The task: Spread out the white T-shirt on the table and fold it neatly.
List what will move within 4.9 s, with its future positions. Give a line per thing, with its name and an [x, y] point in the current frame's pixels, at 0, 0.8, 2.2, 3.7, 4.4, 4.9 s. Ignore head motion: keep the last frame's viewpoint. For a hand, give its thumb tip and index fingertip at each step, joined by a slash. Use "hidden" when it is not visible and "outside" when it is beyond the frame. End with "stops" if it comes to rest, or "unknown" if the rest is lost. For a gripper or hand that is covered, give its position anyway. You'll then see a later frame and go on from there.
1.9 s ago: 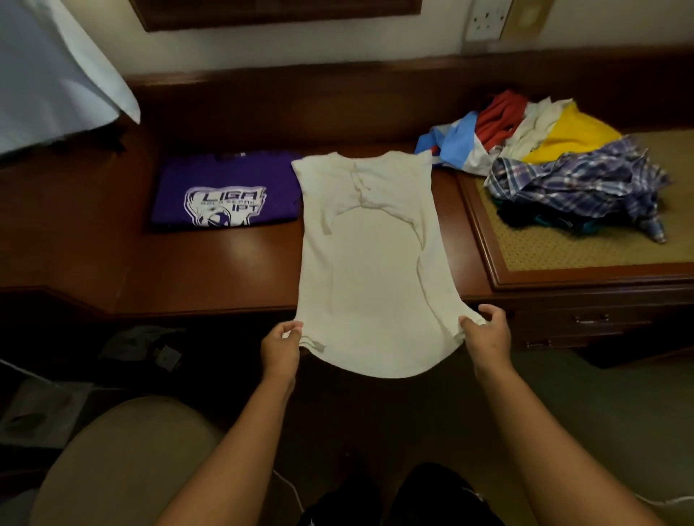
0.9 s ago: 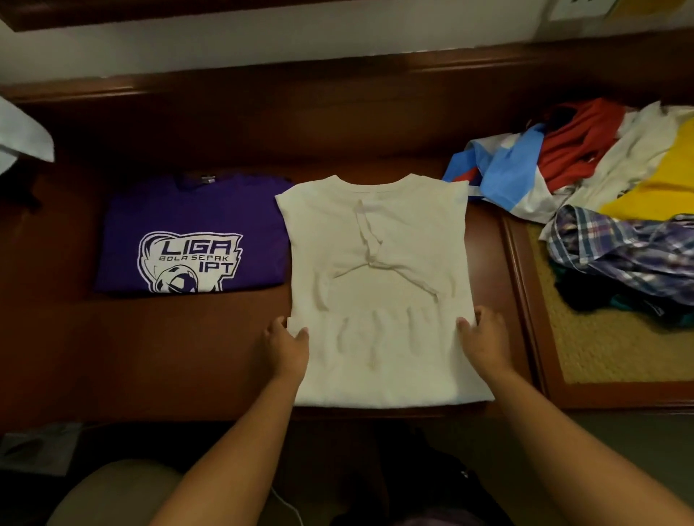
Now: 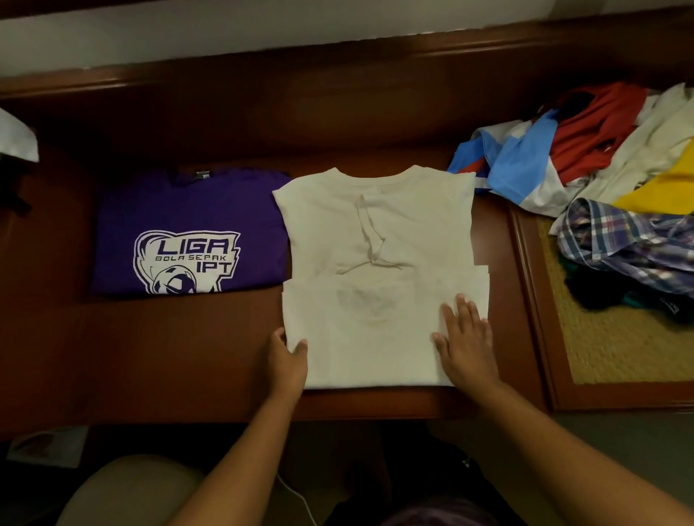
white T-shirt: [380, 280] [378, 291] [382, 286] [382, 291] [382, 259] [383, 261]
left hand: [303, 339]/[287, 330] [296, 362]/[284, 342] [301, 367]/[281, 354] [262, 303]/[263, 288] [275, 211]/[277, 215] [288, 209]/[281, 210]
right hand: [438, 330]/[448, 301] [461, 357]/[466, 332] [474, 370]/[483, 354] [527, 309]/[514, 289] [487, 199]/[483, 199] [469, 205]/[477, 200]

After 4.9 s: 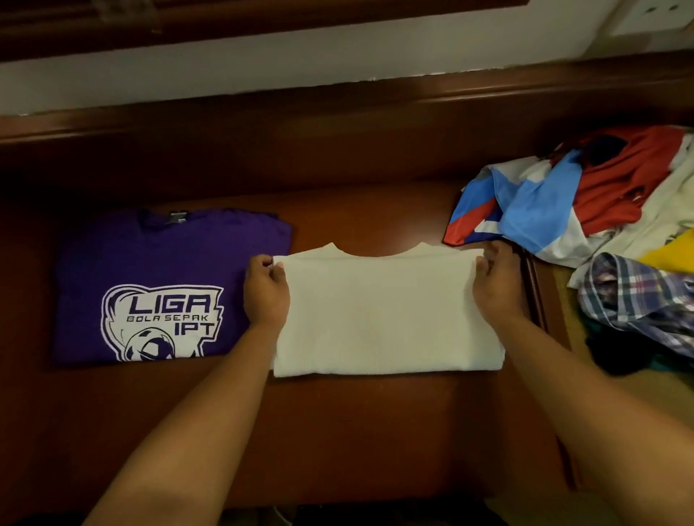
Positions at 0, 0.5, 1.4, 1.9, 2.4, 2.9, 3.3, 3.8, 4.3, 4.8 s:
white T-shirt: [385, 312] [378, 308] [378, 308] [377, 307] [367, 309] [363, 309] [353, 310] [312, 360] [309, 354] [299, 396]
left hand: [277, 264]/[270, 262] [338, 296]/[327, 264] [398, 314]/[387, 278] [414, 333]/[412, 307] [477, 295]/[456, 297] [444, 295]/[440, 290] [300, 345]/[332, 340] [188, 405]/[202, 401] [212, 376]/[197, 361] [179, 405]/[190, 381]
right hand: [481, 256]/[488, 248] [396, 291]/[406, 260] [435, 308]/[450, 274] [477, 326]/[486, 328] [522, 325]/[477, 317] [522, 335]/[474, 335] [492, 325]/[460, 328] [403, 367]/[421, 360] [389, 352]/[398, 337] [391, 383]/[412, 337]

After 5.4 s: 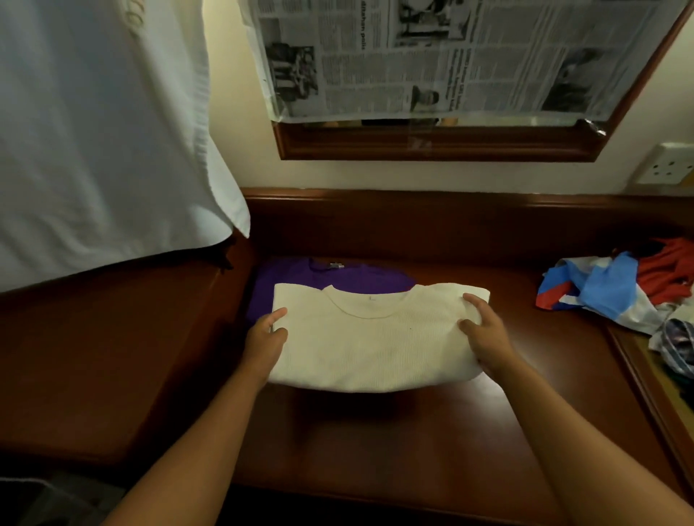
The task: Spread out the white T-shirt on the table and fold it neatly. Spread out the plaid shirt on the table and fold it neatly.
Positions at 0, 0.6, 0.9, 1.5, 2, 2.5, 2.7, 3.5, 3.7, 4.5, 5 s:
white T-shirt: [374, 338] [338, 295] [332, 304] [334, 314] [332, 305] stops
purple plaid shirt: [677, 345] [677, 345] [677, 345] [677, 345] [677, 345] [677, 345] [677, 345] [677, 345] [677, 345] [656, 385] [664, 363]
left hand: [279, 333]/[284, 310] [255, 291]/[261, 267] [259, 305]/[249, 288] [245, 315]/[243, 299] [283, 313]/[276, 293] [313, 306]/[306, 291] [355, 317]/[348, 301] [632, 383]/[610, 350] [683, 363]/[661, 337] outside outside
right hand: [462, 320]/[461, 295] [396, 277]/[402, 260] [387, 298]/[410, 287] [405, 319]/[409, 308] [356, 315]/[371, 296] [375, 314]/[389, 300] [409, 329]/[424, 314] outside outside outside outside

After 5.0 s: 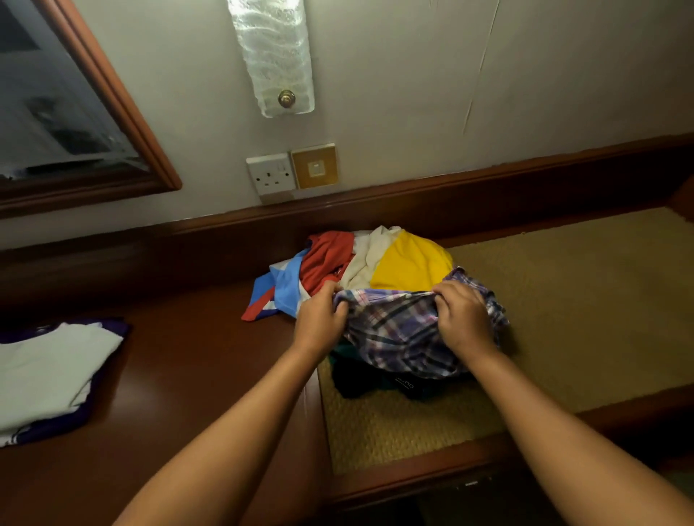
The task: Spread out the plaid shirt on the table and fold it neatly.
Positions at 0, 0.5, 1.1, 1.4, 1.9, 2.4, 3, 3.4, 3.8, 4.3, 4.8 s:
purple plaid shirt: [407, 329] [434, 336] [414, 359] [401, 382] [407, 388] [428, 381] [430, 395] [370, 410] [277, 452] [112, 499] [67, 479]
left hand: [343, 301]/[342, 298] [282, 365]/[291, 357] [324, 369]/[333, 354] [403, 323]/[402, 296] [407, 332]/[411, 298] [345, 448]/[331, 412] [360, 410]/[357, 411] [281, 435]/[280, 427] outside outside outside
right hand: [439, 296]/[432, 291] [473, 381]/[461, 370] [468, 384]/[468, 391] [481, 303]/[505, 305] [541, 330]/[527, 328] [520, 497]/[523, 490] [397, 397]/[422, 373] [376, 460]/[365, 457] outside outside outside

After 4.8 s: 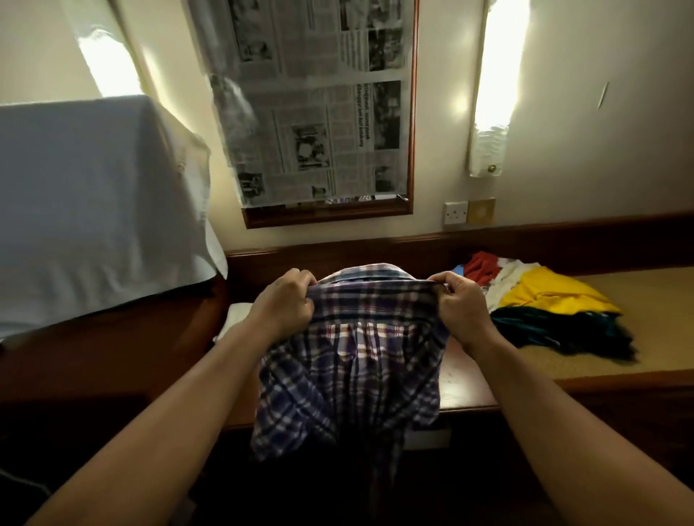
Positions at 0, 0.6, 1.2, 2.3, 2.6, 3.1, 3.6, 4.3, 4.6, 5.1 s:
purple plaid shirt: [356, 352] [384, 360] [326, 365] [340, 336] [335, 356] [312, 389] [280, 381] [291, 382] [313, 358] [315, 365]
left hand: [308, 296]/[313, 290] [296, 283]/[302, 285] [328, 266]/[342, 240] [322, 246]/[333, 228] [265, 257]/[278, 257] [263, 297]/[271, 296] [264, 285]/[277, 283] [278, 262]/[289, 261] [274, 267]/[284, 264] [288, 251]/[296, 248]
right hand: [436, 289]/[423, 285] [455, 281]/[444, 282] [368, 289]/[347, 270] [319, 373]/[329, 361] [408, 329]/[397, 336] [415, 346]/[418, 348] [334, 331]/[330, 332] [306, 371]/[311, 366] [377, 324]/[373, 325] [317, 395]/[352, 348]

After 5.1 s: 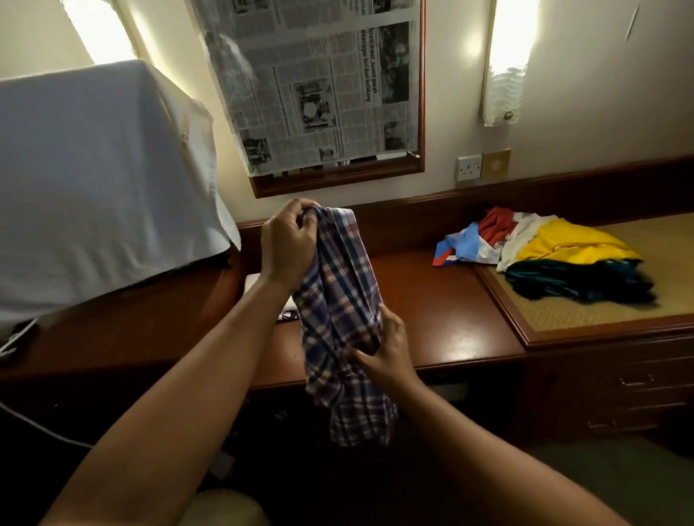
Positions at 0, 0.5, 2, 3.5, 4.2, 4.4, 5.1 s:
purple plaid shirt: [342, 320] [339, 336] [404, 308] [401, 314] [404, 314] [403, 315] [407, 304]
left hand: [308, 208]/[317, 205] [271, 258]/[265, 266] [370, 308]/[359, 298] [365, 363]/[360, 349] [384, 359]/[373, 343] [396, 359]/[391, 341] [449, 301]/[446, 290]
right hand: [345, 349]/[376, 304] [428, 300]/[425, 302] [437, 298]/[445, 300] [477, 347]/[491, 349] [497, 343]/[497, 344] [470, 349]/[473, 341] [486, 295]/[497, 293]

